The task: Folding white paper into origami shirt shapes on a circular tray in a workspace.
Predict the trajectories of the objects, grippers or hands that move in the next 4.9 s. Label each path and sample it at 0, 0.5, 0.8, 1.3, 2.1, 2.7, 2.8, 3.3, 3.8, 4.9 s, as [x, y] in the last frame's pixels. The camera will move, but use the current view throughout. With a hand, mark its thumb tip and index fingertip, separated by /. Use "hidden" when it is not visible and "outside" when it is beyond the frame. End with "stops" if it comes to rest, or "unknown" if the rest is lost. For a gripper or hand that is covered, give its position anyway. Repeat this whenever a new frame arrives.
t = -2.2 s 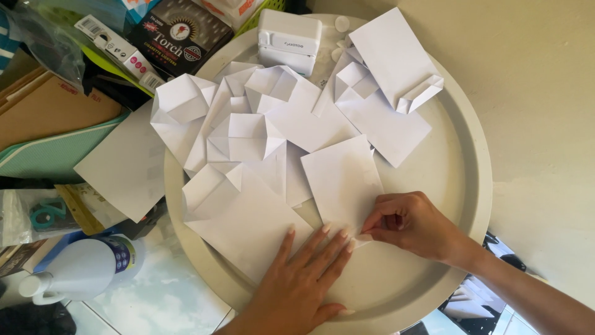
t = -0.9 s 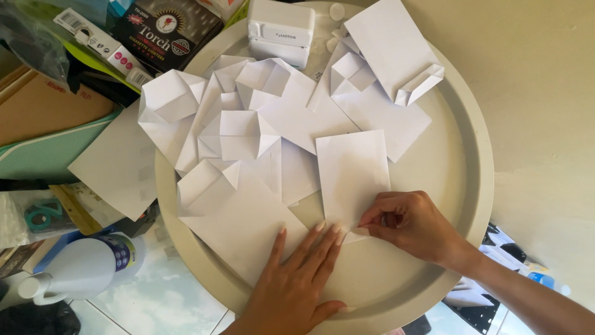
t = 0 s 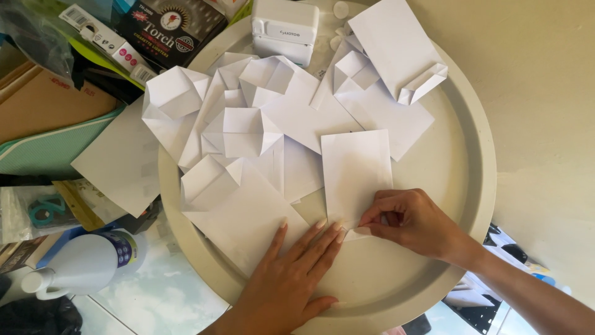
left hand: [339, 301]/[343, 236] [358, 303]/[350, 232] [359, 306]/[347, 235] [346, 293]/[342, 235] [361, 319]/[348, 237] [342, 287]/[343, 238] [342, 289]/[342, 238] [341, 292]/[343, 238] [336, 288]/[339, 234] [346, 296]/[344, 235]
right hand: [362, 229]/[361, 229] [361, 229]/[361, 230] [363, 228]/[361, 229] [364, 228]/[362, 229] [363, 225]/[363, 229] [362, 228]/[363, 230] [357, 235]/[360, 233] [351, 233]/[366, 228] [355, 228]/[363, 227] [355, 228]/[363, 227]

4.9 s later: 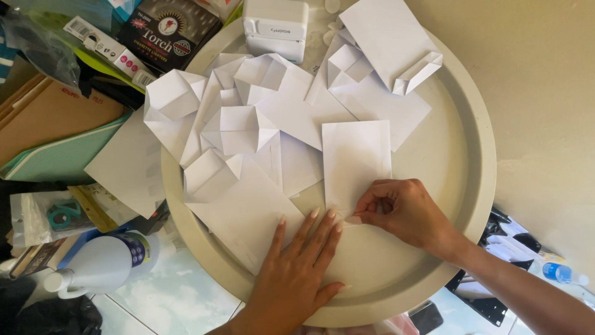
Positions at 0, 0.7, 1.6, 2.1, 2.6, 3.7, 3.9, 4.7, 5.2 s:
left hand: [346, 285]/[341, 225] [368, 293]/[348, 225] [372, 288]/[348, 221] [385, 285]/[353, 222] [375, 277]/[352, 220] [374, 284]/[350, 221] [377, 286]/[351, 220] [385, 286]/[350, 219] [378, 282]/[352, 215]
right hand: [353, 219]/[361, 217] [374, 216]/[388, 215] [372, 214]/[393, 220] [383, 220]/[389, 210] [391, 268]/[387, 209] [380, 216]/[385, 221] [373, 214]/[388, 224] [371, 252]/[360, 208] [385, 273]/[388, 213]

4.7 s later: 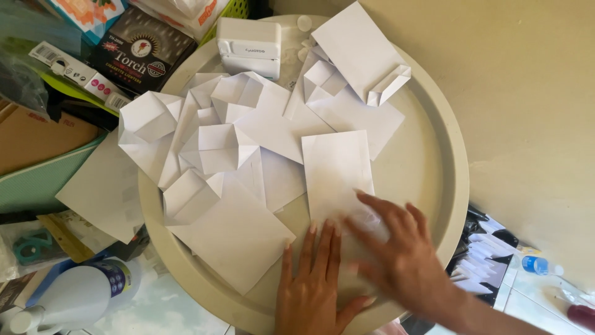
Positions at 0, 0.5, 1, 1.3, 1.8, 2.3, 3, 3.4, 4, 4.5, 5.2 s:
folded white paper with taped seam: [339, 183] [340, 184] [341, 183] [356, 186] [392, 158] [421, 129] [488, 100] [446, 70] [479, 51] [404, 35] [501, 42]
left hand: [375, 295]/[336, 230] [369, 291]/[338, 226] [369, 291]/[340, 230] [372, 292]/[344, 231] [340, 231]/[339, 236] [304, 231]/[327, 287] [357, 211]/[343, 230] [335, 176]/[331, 215] [348, 182]/[308, 245] [325, 158]/[320, 191] [394, 170]/[404, 222]
right hand: [359, 261]/[345, 218] [374, 281]/[372, 221] [394, 205]/[387, 169] [377, 223]/[374, 209] [384, 224]/[375, 195] [391, 220]/[379, 229] [423, 219]/[393, 212] [429, 181]/[400, 228] [382, 234]/[389, 219] [442, 163]/[379, 193] [378, 170]/[372, 182]

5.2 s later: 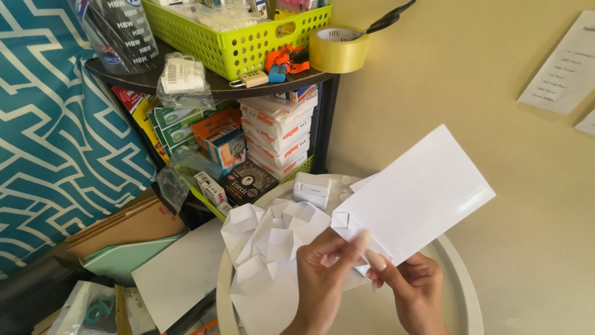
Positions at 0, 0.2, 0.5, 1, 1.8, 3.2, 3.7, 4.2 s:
folded white paper with taped seam: [413, 201] [419, 204] [417, 202] [423, 212] [430, 216] [404, 204] [394, 206] [382, 212]
left hand: [365, 235]/[373, 263] [356, 231]/[356, 254] [353, 232]/[356, 257] [366, 244]/[358, 261] [357, 252]/[369, 239] [338, 234]/[318, 191] [318, 224]/[340, 250] [316, 275]/[322, 276]
right hand: [374, 259]/[372, 269] [377, 263]/[374, 272] [381, 265]/[379, 278] [381, 278]/[377, 273] [375, 272]/[376, 277] [379, 261]/[397, 283] [398, 247]/[392, 235] [406, 217]/[411, 208]

